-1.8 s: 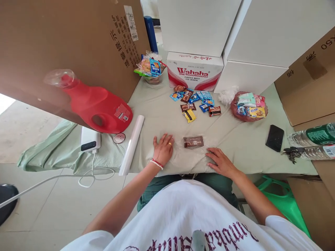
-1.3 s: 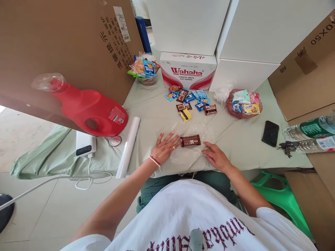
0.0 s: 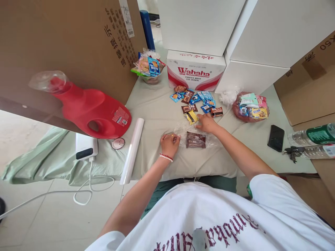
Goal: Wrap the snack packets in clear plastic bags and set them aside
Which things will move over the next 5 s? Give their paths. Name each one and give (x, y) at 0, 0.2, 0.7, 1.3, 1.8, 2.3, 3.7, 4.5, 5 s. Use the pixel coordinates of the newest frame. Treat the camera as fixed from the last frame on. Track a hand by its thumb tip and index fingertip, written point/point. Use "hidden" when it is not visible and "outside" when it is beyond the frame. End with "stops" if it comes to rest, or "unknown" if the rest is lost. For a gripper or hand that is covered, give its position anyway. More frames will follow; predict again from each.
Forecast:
brown snack packets: (196, 140) (196, 140) (193, 143) (190, 142) (200, 143) (200, 143) (197, 135) (216, 139) hidden
clear plastic wrap: (193, 138) (192, 138) (190, 143) (187, 141) (197, 142) (199, 143) (197, 135) (217, 139) hidden
left hand: (178, 137)/(178, 139) (176, 137)/(177, 139) (181, 139)/(179, 138) (176, 135)/(176, 133) (197, 149)/(200, 142) (197, 150)/(200, 146) (175, 154)/(175, 148) (197, 159)/(197, 149) (163, 162)/(165, 158)
right hand: (196, 126)/(197, 116) (196, 128)/(195, 126) (196, 143)/(193, 144) (196, 150)/(188, 148) (201, 153)/(198, 153) (208, 140)/(208, 140) (196, 133)/(194, 133) (222, 138)/(220, 132) unknown

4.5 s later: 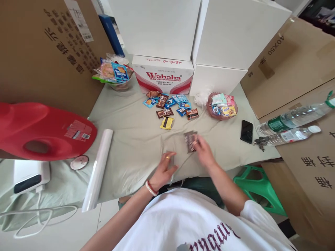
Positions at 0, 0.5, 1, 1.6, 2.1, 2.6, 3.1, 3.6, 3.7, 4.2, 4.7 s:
brown snack packets: (191, 141) hidden hidden (235, 107) stops
clear plastic wrap: (191, 141) hidden hidden (235, 107) stops
clear plastic wrap: (202, 98) (202, 98) (202, 98) (199, 98) (206, 127) (175, 162) (159, 175) (154, 168) (158, 166) (163, 160) (164, 160)
crumpled clear plastic wrap: hidden hidden hidden (198, 98) (193, 121) (182, 140) (171, 143) (213, 91) stops
left hand: (175, 164)/(175, 154) (139, 174)/(141, 169) (139, 174)/(142, 168) (138, 174)/(141, 168) (140, 173)/(141, 170) (176, 155)/(174, 153) (164, 169)/(163, 166) (154, 170)/(148, 161) (158, 167)/(151, 160) (150, 164)/(150, 167) (161, 164)/(152, 154)

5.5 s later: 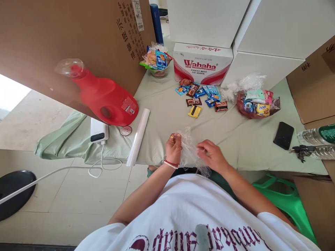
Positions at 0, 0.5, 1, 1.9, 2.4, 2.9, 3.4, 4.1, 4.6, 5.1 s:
clear plastic wrap: (191, 149) (202, 148) (193, 148) (194, 148) (196, 146) (202, 143) (198, 142) (198, 146) stops
dark brown snack packets: (194, 102) (194, 102) (194, 102) (194, 102) (194, 102) (194, 102) (194, 102) (195, 101) (193, 96) (195, 129)
left hand: (181, 133)/(179, 138) (185, 137)/(182, 143) (186, 139)/(184, 142) (178, 135)/(177, 137) (186, 142)/(189, 141) (189, 143)/(184, 129) (185, 145)/(177, 129) (185, 147)/(178, 131) (185, 146)/(178, 131) (187, 149)/(179, 132)
right hand: (197, 151)/(196, 149) (200, 142)/(202, 145) (196, 141)/(198, 143) (204, 137)/(206, 136) (207, 138)/(208, 138) (224, 135)/(224, 131) (220, 139)/(218, 133) (193, 105)/(198, 102) (189, 94)/(192, 90) (199, 137)/(198, 131)

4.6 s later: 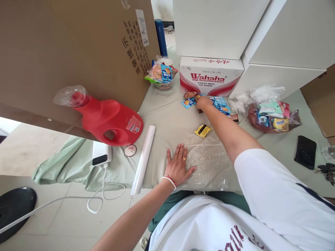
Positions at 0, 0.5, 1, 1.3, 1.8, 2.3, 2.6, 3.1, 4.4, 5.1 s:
clear plastic wrap: (208, 164) (208, 164) (208, 164) (208, 164) (208, 164) (208, 164) (206, 162) (207, 162) (203, 155) (209, 157)
dark brown snack packets: (200, 108) (207, 149) (225, 159) (207, 160) (210, 159) (205, 162) (207, 161) (207, 161) (207, 161) (211, 160)
left hand: (195, 166)/(187, 148) (198, 169)/(188, 149) (197, 169)/(188, 151) (198, 169)/(188, 151) (198, 169)/(188, 151) (195, 168)/(187, 151) (181, 165)/(189, 154) (190, 176)/(190, 175) (186, 151)/(185, 148) (207, 165)/(211, 158)
right hand: (195, 106)/(199, 102) (211, 157)/(210, 149) (229, 167)/(225, 157) (212, 166)/(208, 157) (216, 164)/(213, 156) (210, 168)/(206, 154) (223, 188)/(218, 176) (224, 168)/(219, 168) (204, 148)/(199, 147) (219, 165)/(212, 159)

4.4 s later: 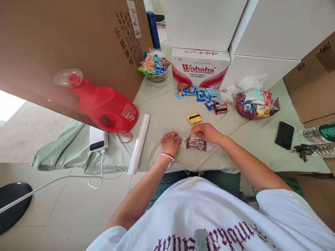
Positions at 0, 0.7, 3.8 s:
clear plastic wrap: (195, 142) (201, 143) (269, 98)
dark brown snack packets: (196, 144) (201, 143) (269, 98)
left hand: (179, 138)/(178, 136) (198, 148)/(202, 142) (161, 90)/(160, 81)
right hand: (195, 133)/(191, 133) (208, 147)/(202, 143) (251, 153)/(250, 151)

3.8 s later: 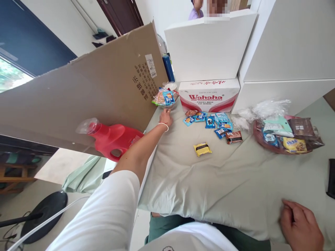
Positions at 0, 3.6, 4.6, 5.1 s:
crumpled clear plastic wrap: (271, 109) (271, 109) (275, 106) (254, 141)
plate of colorful snack packets: (165, 98) (177, 144) stops
left hand: (170, 117)/(170, 109) (162, 105)/(156, 109) (173, 197)/(180, 190) (173, 198)/(178, 193)
right hand: (286, 207)/(283, 201) (286, 209)/(280, 205) (259, 111)/(263, 99) (268, 154)/(270, 151)

